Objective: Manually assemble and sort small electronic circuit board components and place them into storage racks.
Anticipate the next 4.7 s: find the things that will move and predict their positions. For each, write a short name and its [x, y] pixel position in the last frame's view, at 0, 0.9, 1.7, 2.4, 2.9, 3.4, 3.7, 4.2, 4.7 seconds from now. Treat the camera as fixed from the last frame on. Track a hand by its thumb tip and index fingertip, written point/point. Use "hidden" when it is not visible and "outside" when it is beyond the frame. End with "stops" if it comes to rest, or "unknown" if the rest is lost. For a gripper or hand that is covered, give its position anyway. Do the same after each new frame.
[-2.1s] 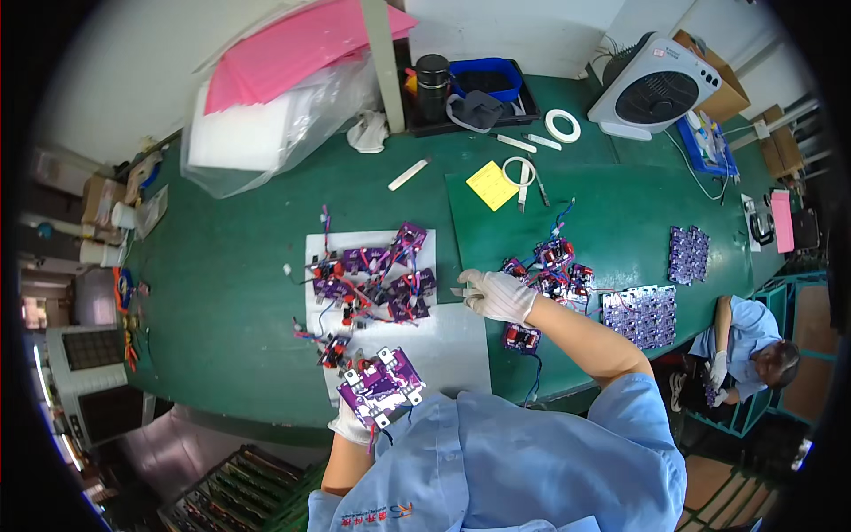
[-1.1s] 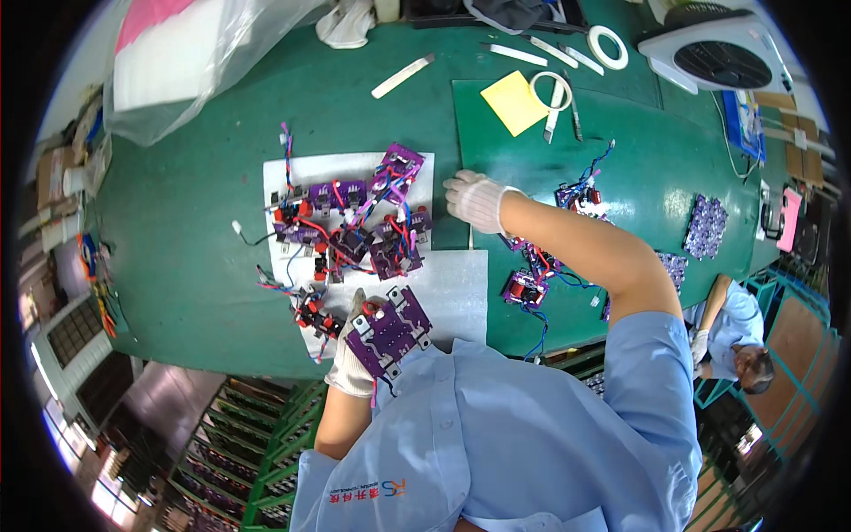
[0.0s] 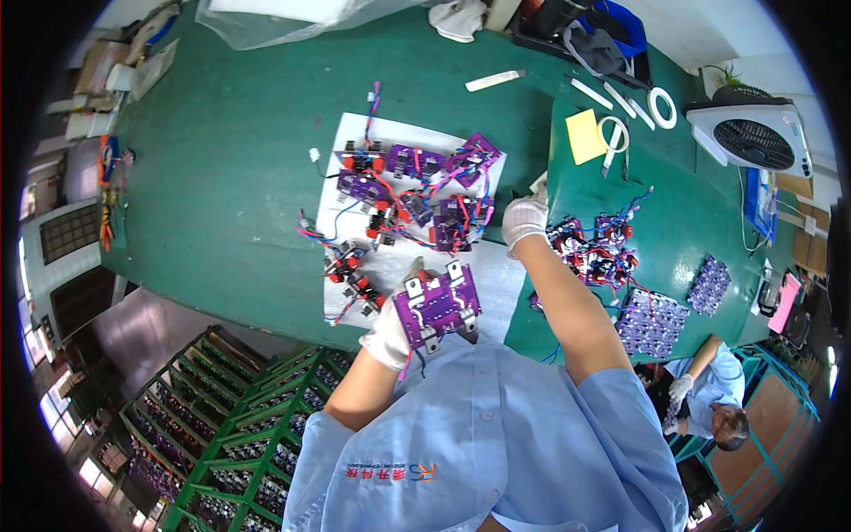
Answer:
purple circuit board with wires: [437, 305] [489, 437] [485, 464] [483, 457] [485, 476] [486, 479] [478, 456] [456, 441] [461, 447]
blade with white taped handle: [528, 274] [524, 457] [506, 504] [506, 498] [517, 507] [531, 478] [540, 453] [570, 404] [577, 408]
green rubber work mat: [638, 226] [642, 266] stops
left hand: [415, 268]/[432, 271] [504, 432]/[526, 401] [494, 455]/[512, 434] [490, 446]/[509, 421] [499, 470]/[518, 440] [489, 462]/[505, 455] [467, 430]/[494, 432] [437, 411]/[466, 421] [432, 419]/[490, 429]
right hand: [518, 226]/[525, 214] [536, 456]/[540, 438] [525, 494]/[501, 486] [531, 489]/[495, 483] [533, 494]/[510, 489] [533, 475]/[520, 460] [543, 454]/[551, 418] [558, 405]/[552, 393] [552, 401]/[548, 402]

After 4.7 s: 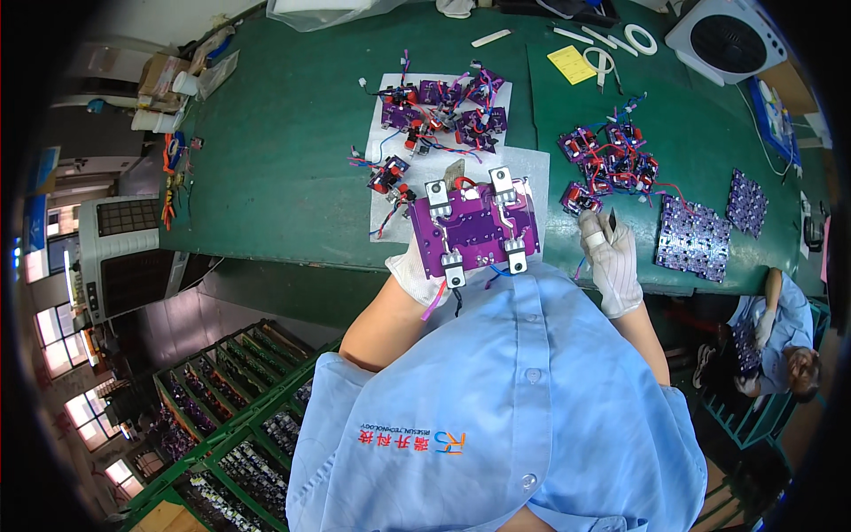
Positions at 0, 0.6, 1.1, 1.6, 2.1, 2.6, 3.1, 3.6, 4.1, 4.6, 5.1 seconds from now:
purple circuit board with wires: [476, 226] [479, 289] [500, 334] [458, 308] [505, 278] [663, 260] [687, 262] [692, 239] [557, 251] [606, 250] [602, 211]
blade with white taped handle: [610, 223] [507, 264] [496, 258] [519, 241] [564, 259] [531, 299] [543, 287] [542, 273] [581, 271] [608, 273] [568, 253]
left hand: [441, 181]/[497, 180] [467, 259]/[474, 230] [465, 244]/[469, 218] [441, 222]/[446, 200] [448, 210]/[458, 191] [492, 199]/[508, 186] [480, 199]/[505, 188] [467, 191]/[501, 184] [539, 227]/[535, 243] [554, 229]/[542, 227] [385, 213]/[398, 214]
right hand: [581, 219]/[583, 239] [514, 283]/[511, 244] [496, 289]/[493, 249] [517, 265]/[516, 223] [544, 258]/[549, 252] [544, 316]/[542, 261] [549, 309]/[547, 256] [552, 292]/[550, 247] [600, 272]/[593, 270] [614, 266]/[604, 268] [561, 259]/[562, 251]

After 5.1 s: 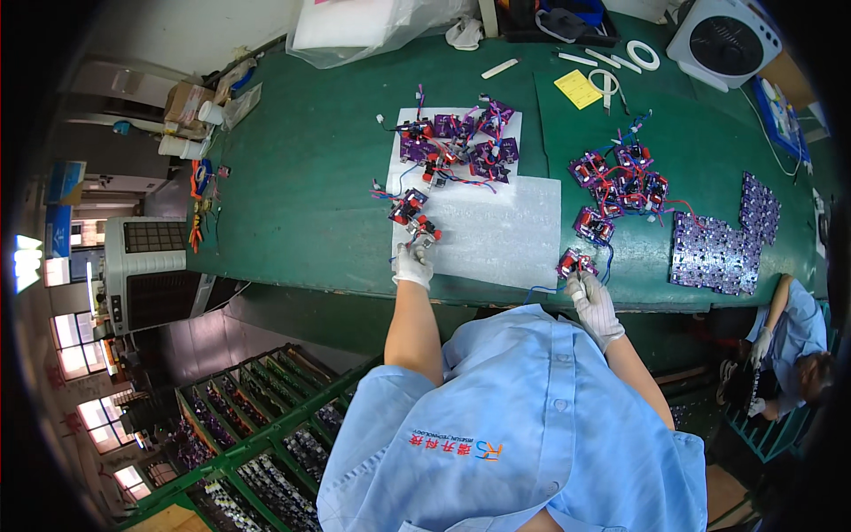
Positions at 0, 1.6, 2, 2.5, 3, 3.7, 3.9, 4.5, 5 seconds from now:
purple circuit board with wires: [424, 230] [675, 384] [658, 396] [620, 360] [569, 314] [569, 330] [564, 343] [460, 388] [432, 357]
blade with white taped handle: [580, 277] hidden hidden hidden hidden [555, 315] [573, 299] [617, 255] [651, 216]
left hand: [407, 243]/[419, 243] [533, 294]/[552, 269] [523, 294]/[543, 271] [506, 257]/[500, 235] [496, 209]/[506, 208] [469, 247]/[497, 234] [479, 242]/[503, 227] [517, 242]/[506, 230] [442, 200]/[455, 220]
right hand: [573, 283]/[575, 276] [593, 238]/[530, 243] [602, 287]/[548, 239] [602, 255]/[557, 244] [548, 290]/[555, 233] [584, 211]/[513, 230] [554, 271]/[538, 215] [511, 256]/[517, 243] [619, 219]/[600, 214]

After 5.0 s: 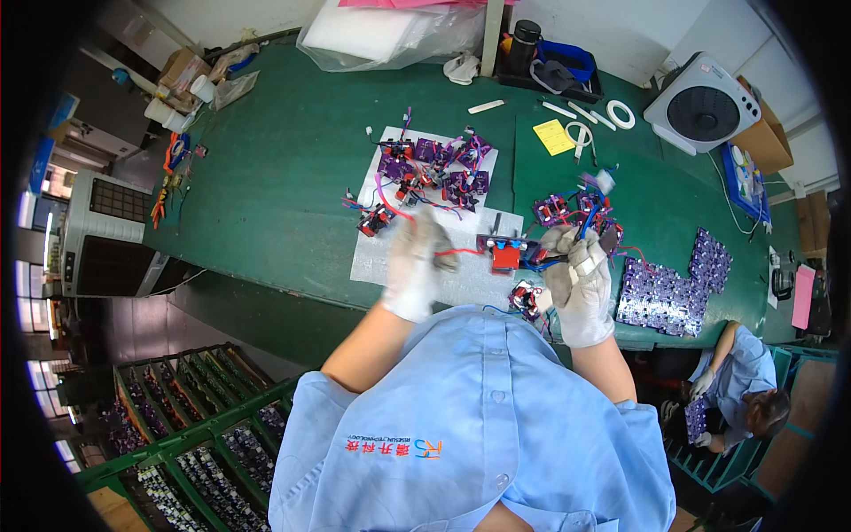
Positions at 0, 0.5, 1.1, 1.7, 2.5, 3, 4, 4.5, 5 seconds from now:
purple circuit board with wires: [507, 251] [507, 287] [507, 322] [490, 261] [528, 292] [500, 252] [523, 281] [503, 262] [515, 238]
blade with white taped handle: [608, 243] hidden hidden hidden [577, 249] [583, 251] [595, 257] [585, 259] [575, 262]
left hand: [424, 211]/[431, 232] [479, 294]/[500, 279] [501, 240]/[504, 293] [450, 211]/[475, 221] [502, 275]/[499, 292] [482, 226]/[495, 220] [481, 267]/[494, 246] [456, 254]/[461, 229] [498, 250]/[492, 220]
right hand: [580, 244]/[564, 239] [584, 283]/[561, 278] [548, 239]/[537, 241] [486, 285]/[526, 220] [584, 276]/[514, 232] [512, 246]/[517, 220] [554, 257]/[553, 239] [551, 264]/[544, 243] [544, 260]/[536, 236]

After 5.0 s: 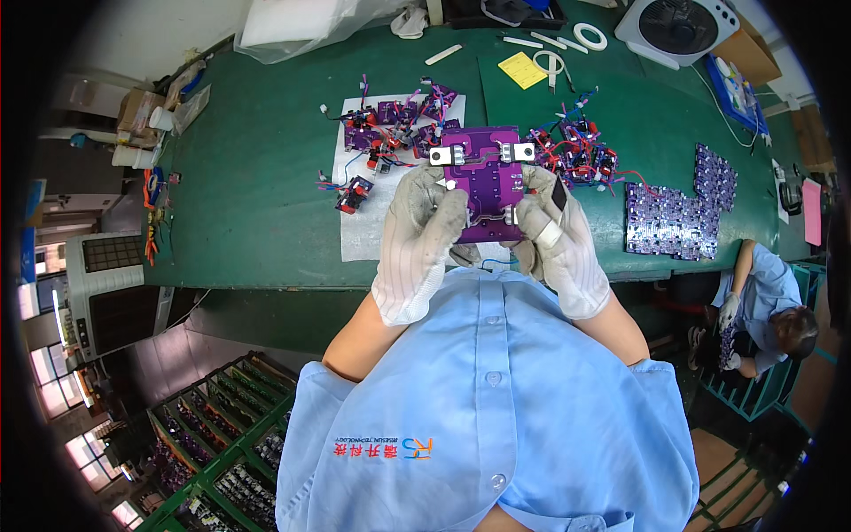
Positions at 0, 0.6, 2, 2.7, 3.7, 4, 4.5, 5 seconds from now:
purple circuit board with wires: [481, 184] [484, 205] [491, 212] [615, 211] hidden hidden hidden [589, 212]
blade with white taped handle: [558, 198] [580, 208] [582, 216] hidden hidden hidden hidden hidden
left hand: [463, 201]/[451, 168] [419, 212]/[447, 181] [454, 220]/[445, 189] [494, 252]/[485, 238] [484, 308]/[480, 308] [455, 309]/[448, 309] [442, 345]/[438, 336] [630, 249]/[612, 238]
right hand: [518, 203]/[508, 177] [553, 196]/[512, 185] [556, 218]/[523, 215] [607, 227]/[610, 216] [540, 269]/[538, 259] [427, 257]/[422, 246] [480, 312]/[477, 301] [669, 270]/[670, 262]

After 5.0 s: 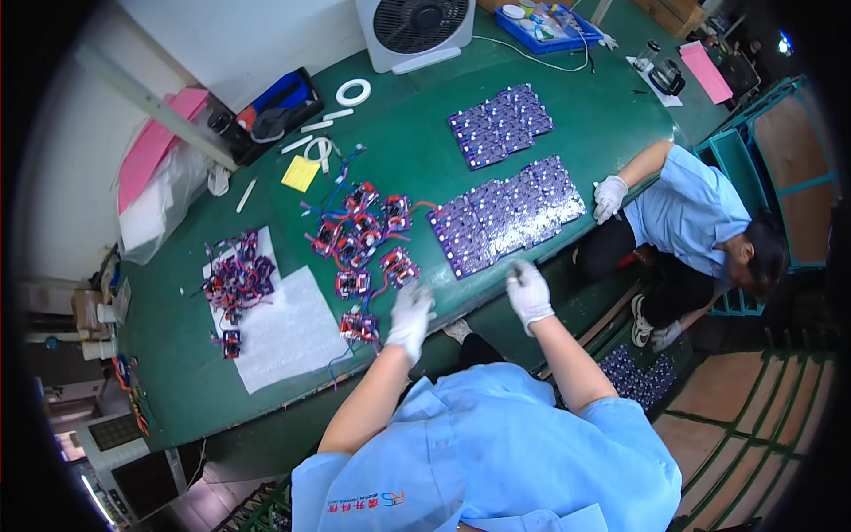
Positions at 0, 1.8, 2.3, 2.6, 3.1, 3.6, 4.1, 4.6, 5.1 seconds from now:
purple circuit board panel: [460, 237] [305, 511] hidden hidden outside outside outside outside hidden
purple circuit board panel: [505, 217] hidden hidden hidden hidden hidden outside outside outside
left hand: [430, 288]/[420, 284] [351, 531]/[315, 526] unknown
right hand: [511, 272]/[512, 263] [459, 144]/[459, 135] unknown

